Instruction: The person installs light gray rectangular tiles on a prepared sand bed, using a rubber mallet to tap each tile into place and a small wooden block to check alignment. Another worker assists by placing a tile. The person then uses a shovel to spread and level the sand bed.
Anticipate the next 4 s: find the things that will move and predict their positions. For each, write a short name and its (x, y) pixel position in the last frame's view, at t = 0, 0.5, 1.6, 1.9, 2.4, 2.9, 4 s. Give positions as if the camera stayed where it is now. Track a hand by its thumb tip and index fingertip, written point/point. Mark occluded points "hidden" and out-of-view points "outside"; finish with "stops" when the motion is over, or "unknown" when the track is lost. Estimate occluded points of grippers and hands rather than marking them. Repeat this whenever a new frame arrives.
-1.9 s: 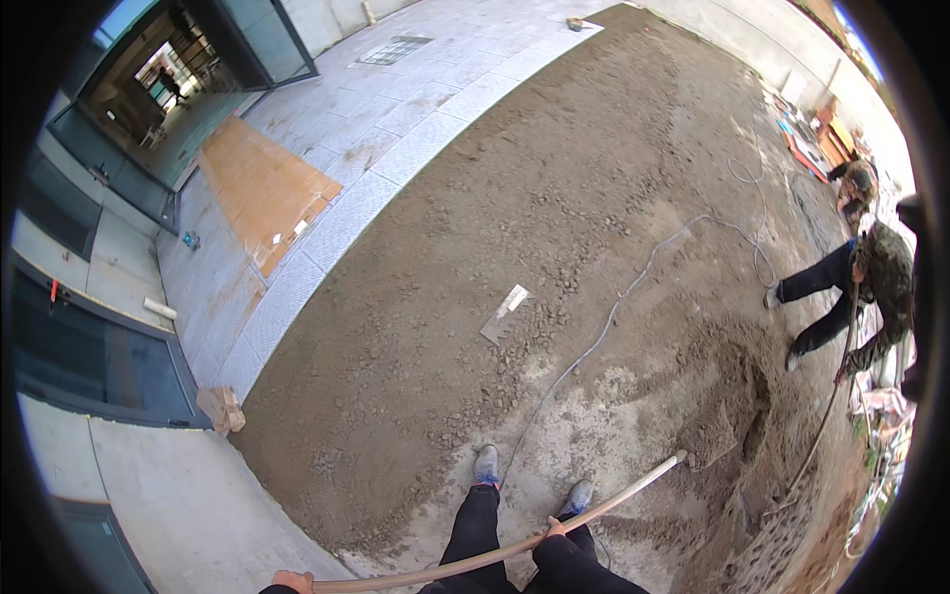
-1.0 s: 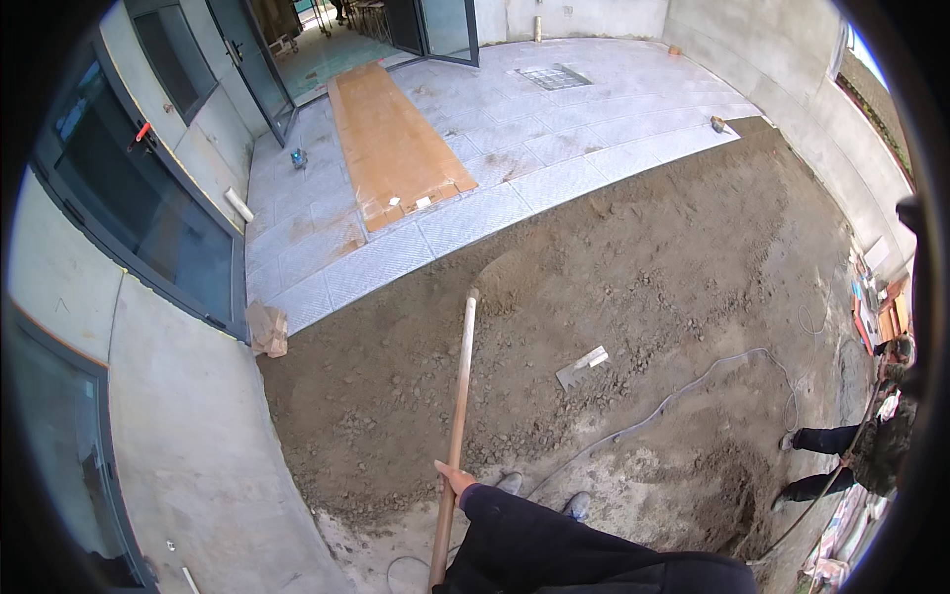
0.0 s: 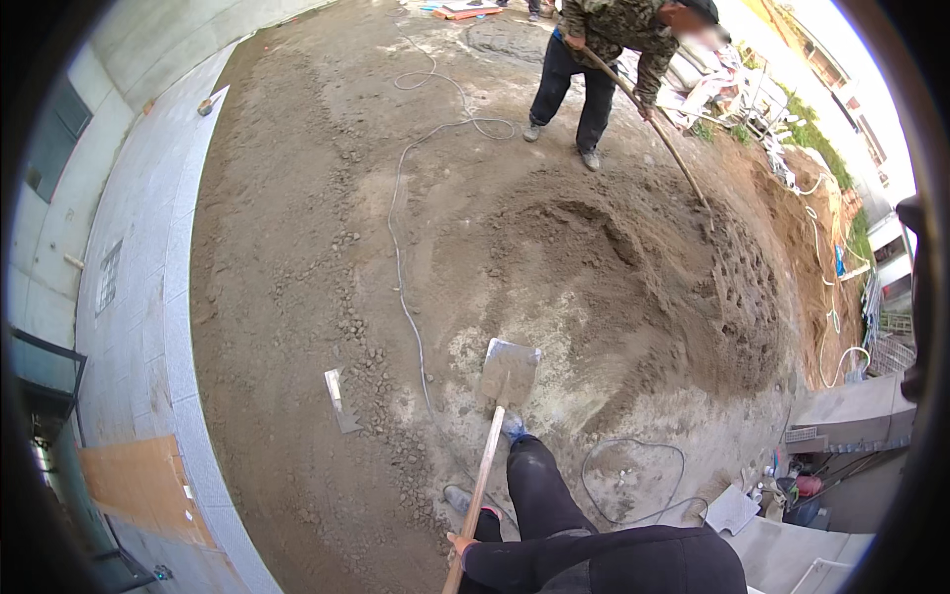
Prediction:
long wooden-handled shovel: (488, 453) (559, 289) (537, 354) (483, 445) (370, 468) (277, 482) (477, 352)
left hand: outside (469, 532)/(453, 527) outside outside outside outside outside
right hand: (445, 530)/(449, 546) (536, 308)/(539, 321) (515, 411)/(521, 419) (481, 451)/(490, 459) (405, 513)/(417, 514) (311, 509)/(322, 505) (443, 425)/(447, 442)

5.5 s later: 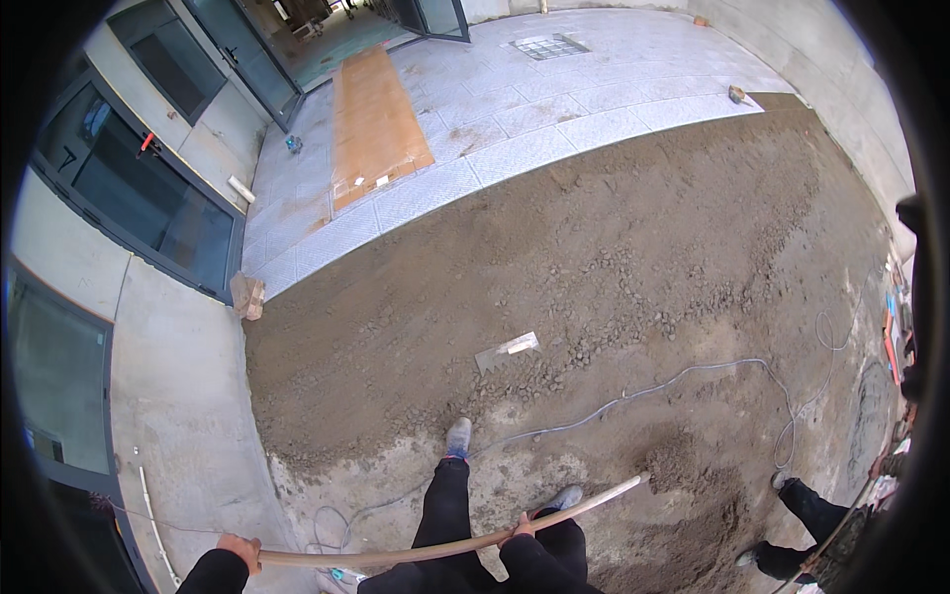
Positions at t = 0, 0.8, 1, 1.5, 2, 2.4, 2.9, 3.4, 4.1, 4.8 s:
long wooden-handled shovel: (527, 530) (468, 294) (472, 285) (539, 376) (556, 490) (668, 542) (633, 547) (567, 508) (575, 370) (560, 244)
left hand: (258, 563)/(250, 553) (325, 536)/(318, 529) (370, 506)/(362, 494) (224, 420)/(222, 411) unknown
right hand: (528, 513)/(520, 523) (436, 324)/(439, 339) (437, 318)/(439, 334) (438, 394)/(429, 406) (525, 457)/(511, 461) (657, 522)/(645, 526) (621, 531)/(611, 536) (558, 497)/(548, 500) (518, 408)/(517, 420) (520, 304)/(524, 321)

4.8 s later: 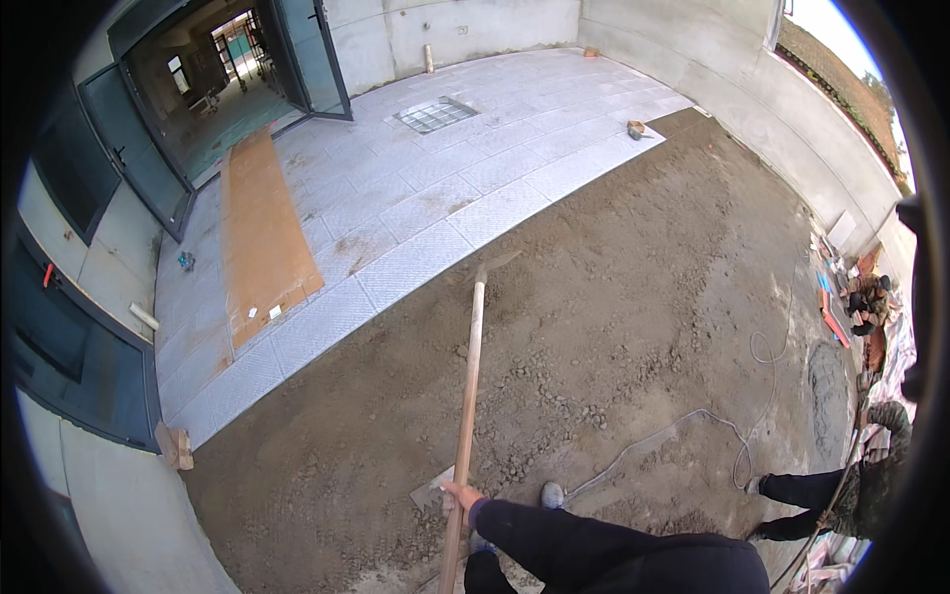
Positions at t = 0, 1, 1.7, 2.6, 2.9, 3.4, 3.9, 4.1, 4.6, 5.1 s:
long wooden-handled shovel: (469, 404) (538, 585) outside outside (429, 591) (362, 552) (322, 573) (299, 538) (291, 540) (461, 519)
right hand: (441, 479)/(449, 492) (538, 568)/(526, 566) outside (500, 584)/(490, 591) (452, 558)/(449, 570) (393, 527)/(401, 536) (356, 579)/(364, 584) (344, 584)/(355, 587) outside (409, 548)/(412, 563)

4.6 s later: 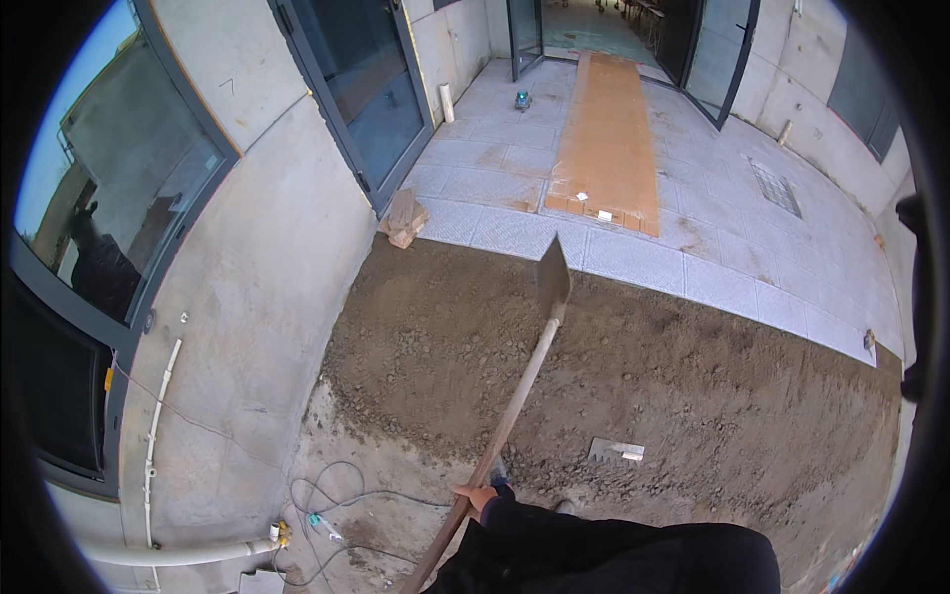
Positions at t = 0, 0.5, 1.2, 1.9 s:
long wooden-handled shovel: (518, 401) (671, 490) outside outside
left hand: outside (332, 540)/(327, 526) (553, 468)/(560, 451) outside/(595, 593)
right hand: (457, 479)/(460, 486) (605, 483)/(594, 496) (565, 539)/(556, 536) outside

